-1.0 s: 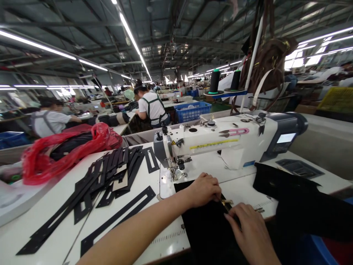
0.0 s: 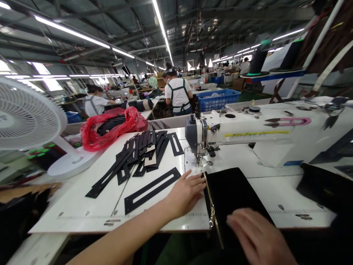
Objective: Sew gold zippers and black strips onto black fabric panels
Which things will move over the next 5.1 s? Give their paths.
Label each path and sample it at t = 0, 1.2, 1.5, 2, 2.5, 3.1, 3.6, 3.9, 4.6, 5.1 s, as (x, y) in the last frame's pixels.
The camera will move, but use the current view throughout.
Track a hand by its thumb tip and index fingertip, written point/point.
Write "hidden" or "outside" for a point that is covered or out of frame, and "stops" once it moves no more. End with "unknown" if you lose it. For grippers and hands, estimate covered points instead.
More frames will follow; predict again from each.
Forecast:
black fabric panel with gold zipper: (234, 202) (237, 198) (237, 196) (237, 198) (232, 204) (229, 208) (224, 207) (222, 206) (225, 206) (233, 202)
black slotted strip: (153, 190) (154, 184) (165, 203) (175, 220) (194, 215) (205, 202) (204, 197) (201, 199) (206, 199) (206, 195)
left hand: (205, 198)/(209, 186) (178, 192)/(178, 171) (162, 204)/(165, 190) (167, 230)/(176, 213) (175, 193)/(185, 182) (199, 184)/(203, 183) (199, 185)/(203, 182) (197, 186)/(202, 183) (198, 185)/(204, 179) (201, 184)/(205, 179)
right hand: (238, 209)/(232, 203) (215, 187)/(210, 172) (214, 186)/(207, 174) (213, 183)/(208, 171) (210, 186)/(204, 174) (210, 186)/(202, 173) (208, 187)/(202, 173) (208, 187)/(201, 174) (213, 188)/(204, 174) (213, 190)/(203, 173)

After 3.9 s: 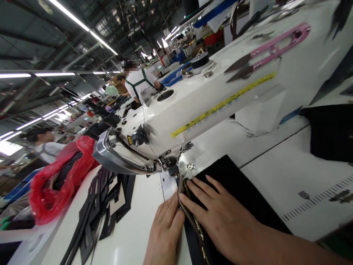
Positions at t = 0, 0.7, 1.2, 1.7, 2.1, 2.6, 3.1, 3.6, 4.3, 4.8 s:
black fabric panel with gold zipper: (229, 210) (230, 214) (226, 213) (214, 193) (211, 186) (211, 191) (210, 183) (210, 177) (203, 163) (203, 165)
black slotted strip: (194, 232) (199, 235) (195, 233) (187, 215) (185, 207) (187, 209) (189, 202) (184, 197) (181, 181) (179, 181)
left hand: (182, 217)/(188, 205) (181, 216)/(188, 200) (184, 214)/(189, 199) (176, 191)/(181, 180) (177, 192)/(181, 180) (176, 191)/(181, 179) (178, 184)/(183, 176) (179, 195)/(184, 189) (175, 184)/(180, 179) (179, 195)/(182, 181)
right hand: (194, 214)/(180, 197) (202, 212)/(183, 196) (204, 212)/(179, 198) (196, 189)/(175, 179) (198, 191)/(175, 178) (196, 190)/(177, 178) (192, 187)/(175, 175) (199, 196)/(177, 185) (190, 179)/(176, 173) (187, 173)/(185, 176)

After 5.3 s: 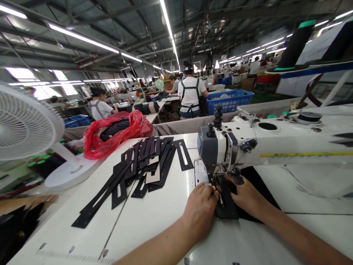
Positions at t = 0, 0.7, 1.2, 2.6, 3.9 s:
black fabric panel with gold zipper: (249, 191) (249, 191) (251, 192) (247, 178) (245, 177)
black slotted strip: (222, 191) (222, 191) (220, 190) (219, 180) (218, 181)
left hand: (215, 200)/(220, 194) (215, 199)/(219, 194) (215, 207)/(221, 200) (215, 191)/(217, 191) (213, 187)/(214, 189)
right hand: (226, 186)/(223, 187) (225, 185)/(225, 185) (232, 198)/(225, 194) (231, 186)/(221, 184) (230, 181)/(224, 183)

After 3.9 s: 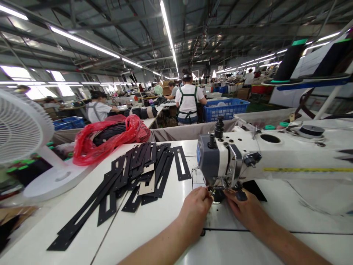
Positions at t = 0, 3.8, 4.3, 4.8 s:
black fabric panel with gold zipper: (245, 189) (261, 243) (257, 237) (256, 235)
black slotted strip: (217, 193) (241, 201) (247, 196) (247, 196)
right hand: (230, 194)/(223, 195) (248, 195)/(256, 200) (219, 211)/(215, 204) (217, 212)/(215, 201)

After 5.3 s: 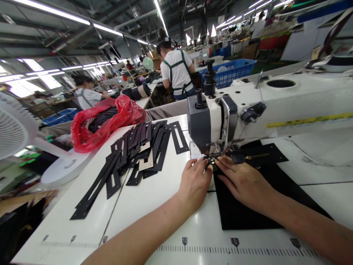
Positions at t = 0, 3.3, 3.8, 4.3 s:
black fabric panel with gold zipper: (259, 191) (255, 197) (257, 199) (255, 195)
black slotted strip: (248, 157) (243, 162) (250, 162) (250, 158)

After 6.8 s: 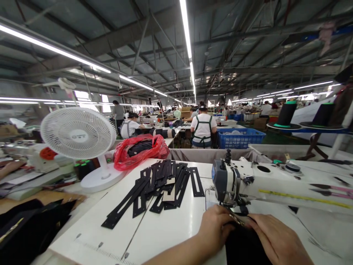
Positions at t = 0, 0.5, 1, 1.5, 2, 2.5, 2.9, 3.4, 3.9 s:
black fabric panel with gold zipper: (245, 247) (250, 230) (258, 248) (266, 262) (267, 263) (260, 254) (263, 258) (264, 258) (262, 254)
black slotted strip: (238, 221) (233, 224) (232, 249) (234, 257) (235, 261) (235, 256) (236, 259) (236, 257) (235, 253)
left hand: (231, 228)/(236, 222) (224, 221)/(227, 219) (223, 235)/(222, 235) (222, 235)/(224, 235) (222, 237)/(224, 234) (219, 234)/(225, 220) (226, 235)/(230, 233) (226, 235)/(229, 231) (227, 231)/(230, 229)

